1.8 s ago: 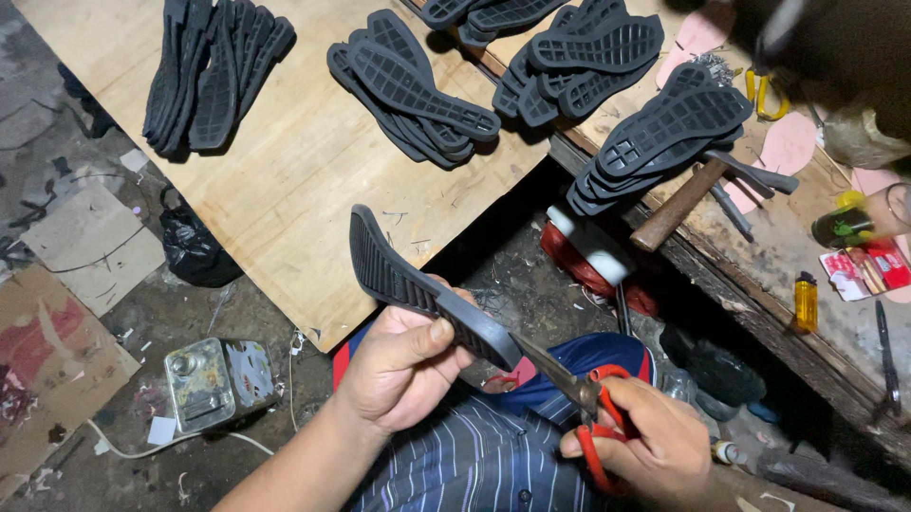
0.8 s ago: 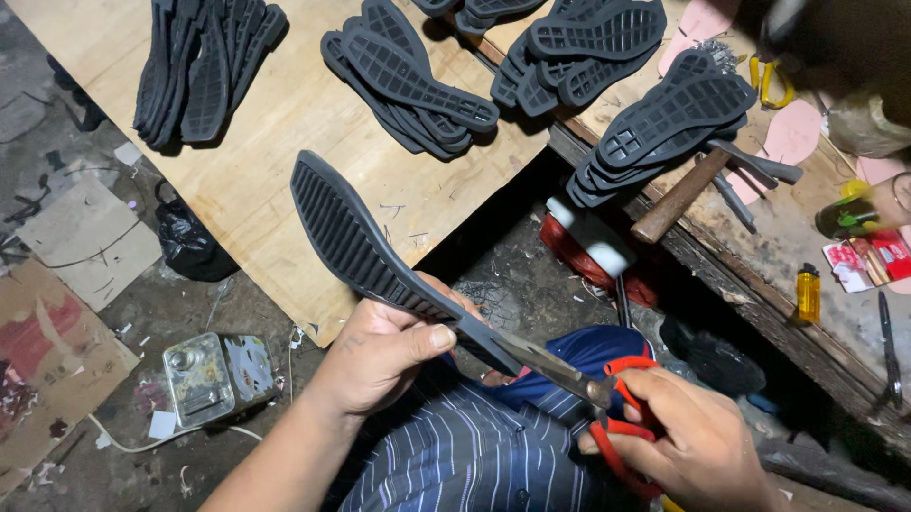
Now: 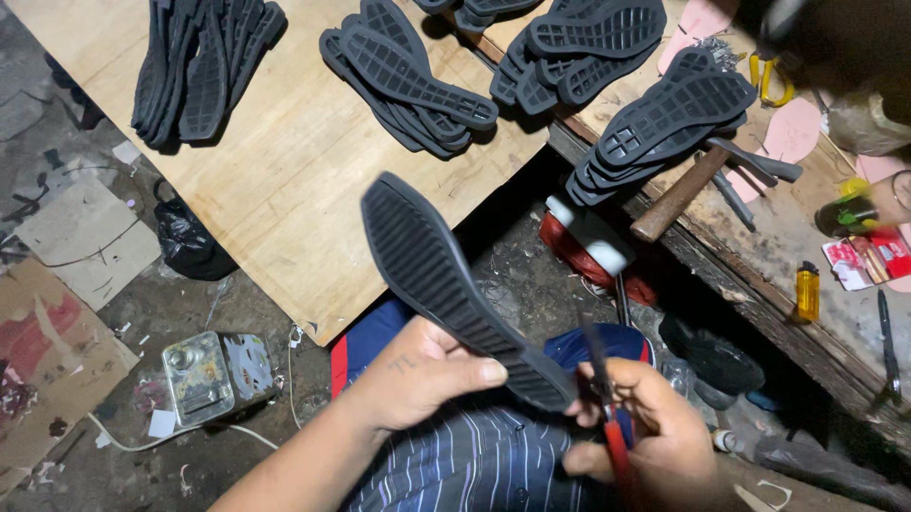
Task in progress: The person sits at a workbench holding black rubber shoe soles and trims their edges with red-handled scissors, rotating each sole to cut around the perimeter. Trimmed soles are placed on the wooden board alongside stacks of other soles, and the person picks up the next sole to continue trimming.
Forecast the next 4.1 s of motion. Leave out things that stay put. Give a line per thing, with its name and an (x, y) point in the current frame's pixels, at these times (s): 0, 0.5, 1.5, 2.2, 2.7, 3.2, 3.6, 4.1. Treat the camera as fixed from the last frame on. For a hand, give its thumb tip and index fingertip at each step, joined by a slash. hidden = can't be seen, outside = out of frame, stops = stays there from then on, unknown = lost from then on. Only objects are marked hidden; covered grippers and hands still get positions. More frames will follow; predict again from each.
red-handled scissors: (605, 401) (632, 347) (573, 362) (583, 364) (589, 367) (598, 370) (601, 370) (606, 369)
black rubber shoe sole: (455, 296) (554, 398) (483, 350) (490, 356) (492, 368) (476, 379) (466, 383) (466, 390)
left hand: (502, 370)/(522, 348) (563, 461)/(569, 358) (432, 331)/(480, 276) (436, 332)/(493, 287) (437, 336)/(501, 304) (436, 329)/(502, 329) (438, 324)/(503, 332) (447, 324)/(506, 338)
right hand: (568, 463)/(578, 373) (588, 413)/(600, 357) (560, 413)/(593, 361) (570, 412)/(605, 364) (577, 415)/(614, 364) (594, 416)/(625, 360) (600, 417)/(632, 359) (607, 417)/(634, 358)

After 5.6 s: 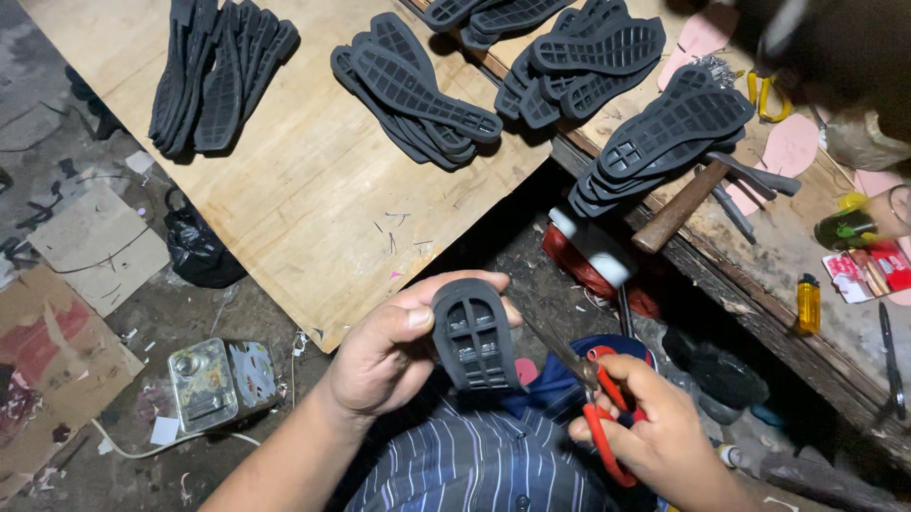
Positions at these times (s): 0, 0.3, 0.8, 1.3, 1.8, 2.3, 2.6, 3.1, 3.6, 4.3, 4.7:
red-handled scissors: (587, 378) (586, 379) (586, 389) (585, 350) (571, 357) (573, 359) (576, 359) (576, 356) (573, 353) (580, 358) (582, 359)
black rubber shoe sole: (474, 338) (479, 344) (483, 321) (486, 326) (479, 315) (482, 319) (483, 322) (483, 321) (486, 323) (472, 317) (473, 317)
left hand: (427, 309)/(498, 282) (460, 351)/(487, 275) (489, 362)/(479, 271) (382, 255)/(439, 226) (466, 326)/(489, 286) (462, 332)/(485, 300) (466, 330)/(485, 300) (475, 338)/(494, 309) (480, 347)/(499, 322) (441, 305)/(463, 276) (442, 304)/(463, 276)
right hand: (577, 430)/(592, 373) (577, 432)/(593, 372) (571, 445)/(586, 382) (556, 423)/(561, 363) (552, 400)/(591, 348) (558, 401)/(591, 350) (562, 403)/(597, 352) (558, 401)/(594, 351) (560, 399)/(596, 349) (582, 403)/(602, 355) (577, 406)/(604, 359)

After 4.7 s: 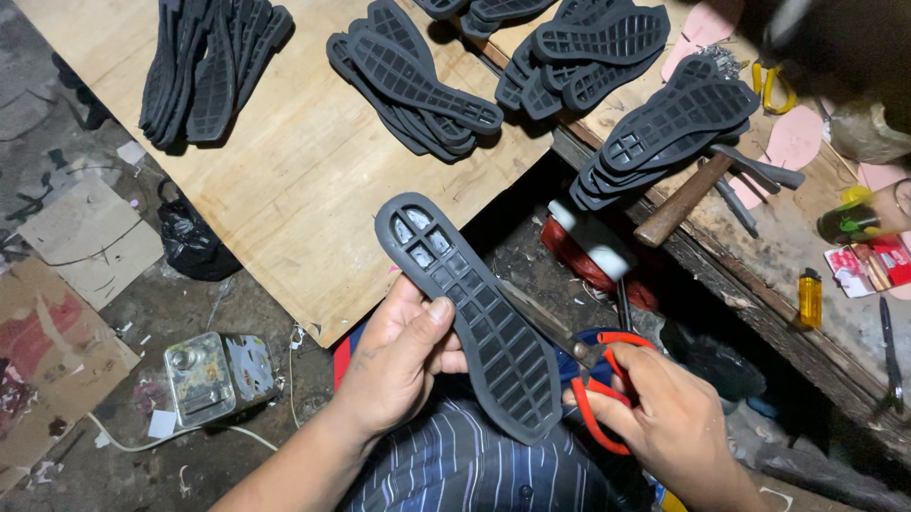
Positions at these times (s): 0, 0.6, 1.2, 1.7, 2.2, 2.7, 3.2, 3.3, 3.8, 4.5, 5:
red-handled scissors: (584, 354) (584, 352) (581, 353) (568, 351) (566, 354) (608, 335) (584, 334) (580, 337) (545, 383) (572, 382) (558, 395)
black rubber shoe sole: (474, 313) (474, 310) (414, 280) (368, 267) (380, 270) (515, 378) (503, 330) (483, 324) (481, 339) (482, 333) (492, 330)
left hand: (443, 300)/(464, 271) (445, 300)/(470, 273) (436, 301)/(407, 223) (393, 283)/(369, 230) (400, 284)/(371, 226) (491, 316)/(521, 340) (496, 326)/(506, 307) (459, 306)/(478, 294) (447, 304)/(463, 296) (488, 345)/(487, 331) (496, 337)/(475, 265)
right hand: (578, 401)/(606, 354) (581, 389)/(601, 351) (560, 410)/(589, 343) (565, 394)/(600, 348) (556, 401)/(588, 350) (574, 400)/(581, 333) (547, 393)/(568, 333) (559, 391)/(562, 336) (550, 441)/(535, 395) (564, 436)/(560, 379) (552, 458)/(549, 392)

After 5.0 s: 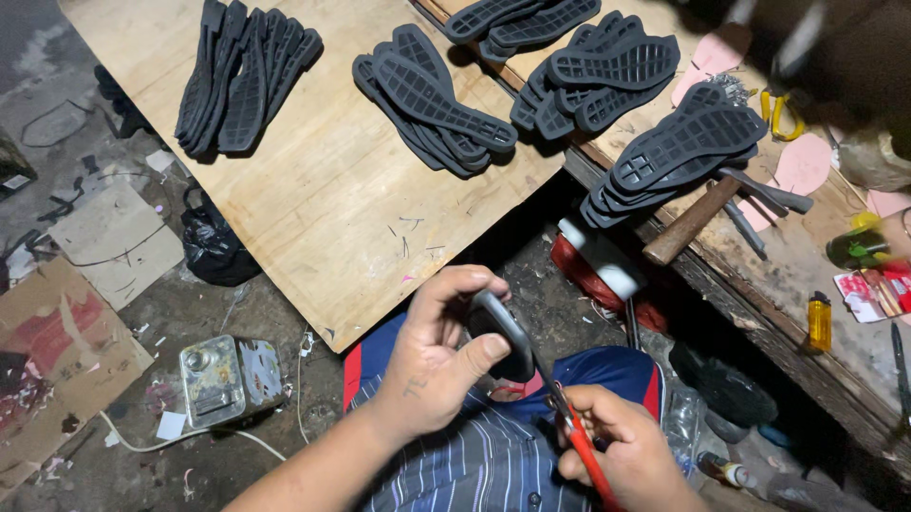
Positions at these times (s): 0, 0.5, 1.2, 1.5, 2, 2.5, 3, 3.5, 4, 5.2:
red-handled scissors: (564, 410) (585, 366) (575, 364) (641, 318) (623, 295) (578, 361) (579, 386) (580, 392) (576, 393) (589, 380)
black rubber shoe sole: (501, 337) (477, 340) (471, 320) (525, 318) (496, 259) (475, 282) (435, 266) (435, 270) (437, 270) (381, 176)
left hand: (505, 344)/(487, 273) (410, 268)/(481, 251) (456, 289)/(485, 278) (479, 332)/(516, 307) (493, 308)/(509, 267) (477, 311)/(483, 252) (463, 316)/(470, 292) (462, 324)/(469, 303) (466, 320)/(470, 299) (372, 192)/(385, 164)
right hand: (556, 473)/(555, 406) (560, 413)/(585, 361) (548, 407)/(563, 366) (615, 343)/(651, 315) (575, 343)/(586, 298) (557, 407)/(565, 352) (571, 441)/(590, 376) (580, 437)/(596, 385) (571, 444)/(585, 382) (584, 417)/(586, 387)

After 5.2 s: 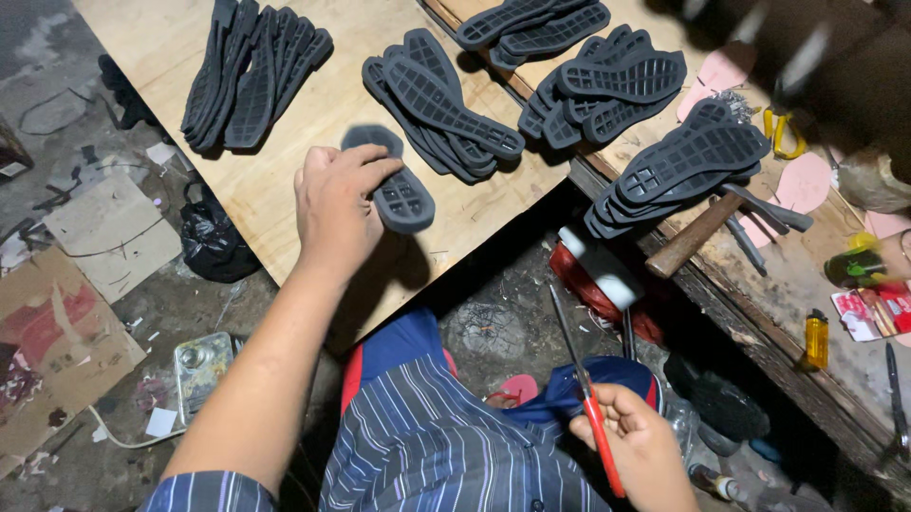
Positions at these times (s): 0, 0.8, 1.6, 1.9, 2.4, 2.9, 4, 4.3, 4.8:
red-handled scissors: (587, 390) (569, 393) (583, 362) (597, 329) (617, 320) (585, 372) (593, 466) (592, 464) (568, 432)
black rubber shoe sole: (450, 110) (450, 110) (468, 231) (505, 220) (553, 361) (521, 353) (524, 350) (523, 352) (503, 317)
left hand: (379, 195)/(393, 167) (513, 179)/(503, 152) (489, 279)/(484, 242) (491, 304)/(510, 285) (514, 298)/(533, 277) (507, 316)/(525, 292) (506, 321)/(521, 302) (508, 316)/(522, 293) (498, 324)/(505, 288)
right hand: (580, 426)/(583, 396) (563, 431)/(564, 412) (584, 391)/(563, 375) (634, 356)/(553, 347) (561, 383)/(578, 330) (584, 422)/(563, 371) (556, 429)/(543, 401) (558, 428)/(542, 410) (573, 469)/(533, 431)

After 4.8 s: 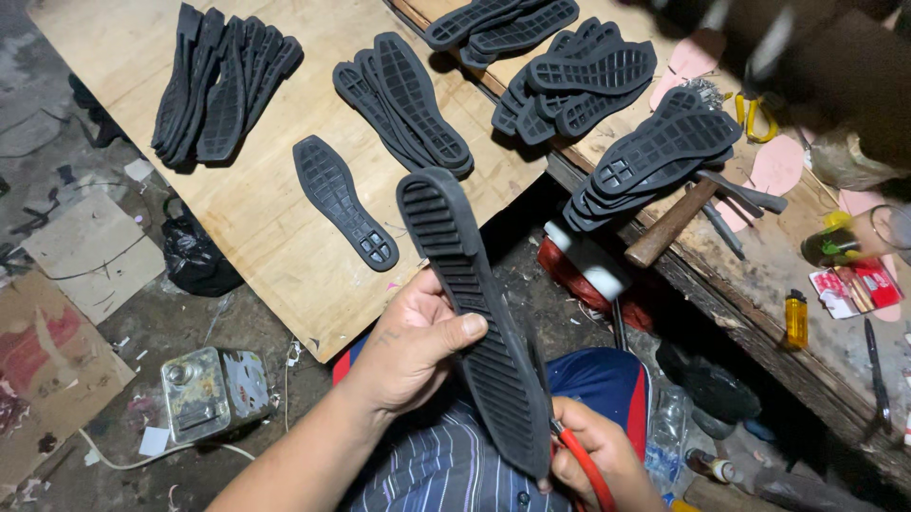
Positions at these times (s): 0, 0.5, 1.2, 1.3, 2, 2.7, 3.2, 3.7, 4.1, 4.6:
red-handled scissors: (557, 425) (551, 423) (547, 416) (550, 418) (650, 369) (577, 383) (582, 386) (575, 383) (572, 379) (572, 376)
black rubber shoe sole: (477, 316) (471, 319) (478, 342) (480, 341) (548, 347) (437, 293) (439, 300) (454, 310) (446, 303) (438, 295)
left hand: (478, 322)/(483, 286) (475, 323)/(480, 297) (482, 334)/(485, 305) (481, 333)/(486, 303) (498, 318)/(528, 328) (446, 308)/(471, 279) (451, 317)/(466, 268) (471, 336)/(482, 281) (482, 348)/(477, 279) (481, 338)/(498, 321)
right hand: (562, 462)/(524, 427) (550, 468)/(538, 427) (549, 464)/(534, 428) (549, 458)/(536, 431) (575, 417)/(583, 348) (569, 436)/(593, 375) (573, 436)/(599, 380) (572, 423)/(597, 384) (559, 428)/(591, 377) (558, 422)/(593, 370)

